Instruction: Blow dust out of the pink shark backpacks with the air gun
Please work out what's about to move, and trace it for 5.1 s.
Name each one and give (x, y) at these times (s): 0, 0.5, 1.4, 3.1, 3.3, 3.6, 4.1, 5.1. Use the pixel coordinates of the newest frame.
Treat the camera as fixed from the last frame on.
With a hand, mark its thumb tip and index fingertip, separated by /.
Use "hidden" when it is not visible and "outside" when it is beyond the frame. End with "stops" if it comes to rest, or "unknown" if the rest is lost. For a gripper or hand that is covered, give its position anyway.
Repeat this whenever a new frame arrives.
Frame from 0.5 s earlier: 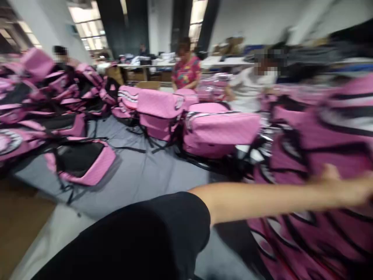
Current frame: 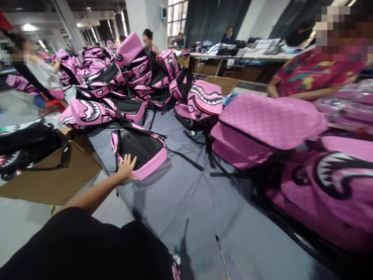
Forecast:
orange air gun: hidden hidden (188, 192) outside outside (176, 252) (183, 242) (147, 265)
pink shark backpack: (140, 152) (164, 164) (182, 187) (189, 194) (190, 195) (191, 190) (191, 189) (185, 185)
left hand: (143, 176)/(139, 159) (155, 169)/(155, 154) (155, 171)/(159, 182) (179, 225)/(181, 207) (158, 180)/(158, 181) (163, 179)/(164, 187) (157, 173)/(163, 184) (158, 179)/(164, 189)

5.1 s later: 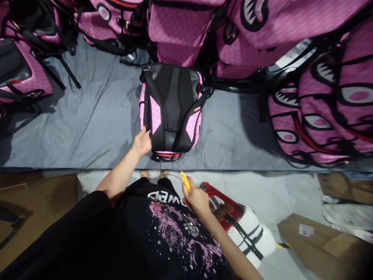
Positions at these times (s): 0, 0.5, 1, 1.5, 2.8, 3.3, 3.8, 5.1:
orange air gun: (186, 182) (187, 179) (191, 180) (195, 180) (184, 168) (204, 135) (188, 147) (222, 141)
pink shark backpack: (171, 111) (178, 118) (170, 114) (170, 107) (178, 130) (167, 124) (174, 124) (175, 123)
left hand: (147, 127)/(158, 130) (179, 144)/(183, 133) (171, 156)/(173, 158) (158, 131)/(163, 121) (192, 110)/(183, 117) (163, 100)/(159, 110) (195, 107)/(188, 114) (184, 170)/(183, 168)
right hand: (186, 187)/(187, 181) (183, 178)/(183, 178) (190, 183)/(191, 179) (192, 180)/(189, 181) (179, 167)/(186, 167) (201, 138)/(207, 141) (189, 138)/(185, 150) (203, 128)/(211, 131)

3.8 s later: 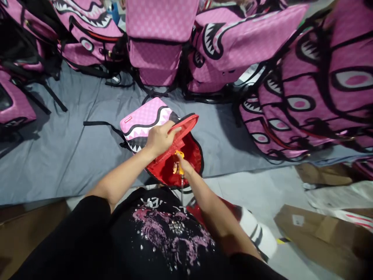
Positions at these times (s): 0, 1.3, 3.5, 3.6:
orange air gun: (179, 159) (207, 151) outside outside
left hand: (179, 127)/(173, 132) (177, 183)/(176, 180) outside outside
right hand: (178, 151)/(176, 162) (189, 141)/(196, 143) outside outside

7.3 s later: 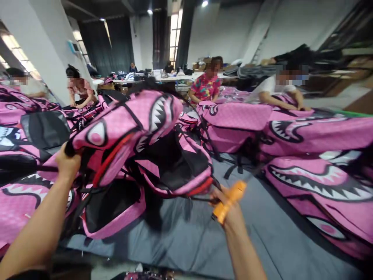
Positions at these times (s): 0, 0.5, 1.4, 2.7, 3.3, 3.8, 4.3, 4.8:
orange air gun: (230, 201) outside (341, 277) (269, 222) (354, 246) outside outside outside
pink shark backpack: (174, 162) (235, 235) (277, 225) (237, 226) (240, 223) (241, 222) (243, 221) (244, 219)
pink shark backpack: (125, 132) (129, 142) (141, 170) stops
right hand: (212, 190)/(213, 188) outside outside (269, 219)/(274, 223) (356, 261)/outside (370, 273)/outside outside outside

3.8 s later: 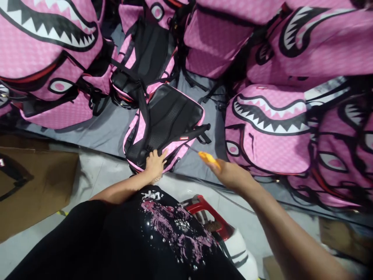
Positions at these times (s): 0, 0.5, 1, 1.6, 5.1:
orange air gun: (210, 161) (174, 188) (171, 174) (176, 186) (191, 143)
left hand: (166, 161)/(168, 150) (129, 138)/(132, 140) (134, 131)/(144, 139) (138, 128)/(147, 137) (154, 107)/(147, 115)
right hand: (214, 156)/(220, 162) (171, 191)/(176, 192) (169, 178)/(176, 175) (172, 188)/(177, 188) (186, 146)/(192, 155)

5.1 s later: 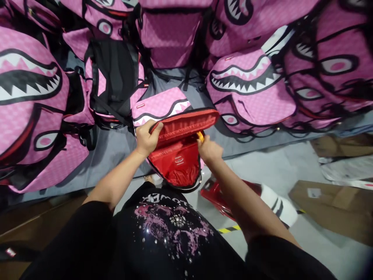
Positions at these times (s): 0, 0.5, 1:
orange air gun: (200, 137) (193, 178) (175, 155)
pink shark backpack: (172, 138) (173, 139) (188, 141)
left hand: (161, 124)/(154, 134) (166, 120)/(161, 128) (172, 112)/(161, 122)
right hand: (199, 142)/(205, 147) (194, 176)/(192, 184) (181, 148)/(174, 154)

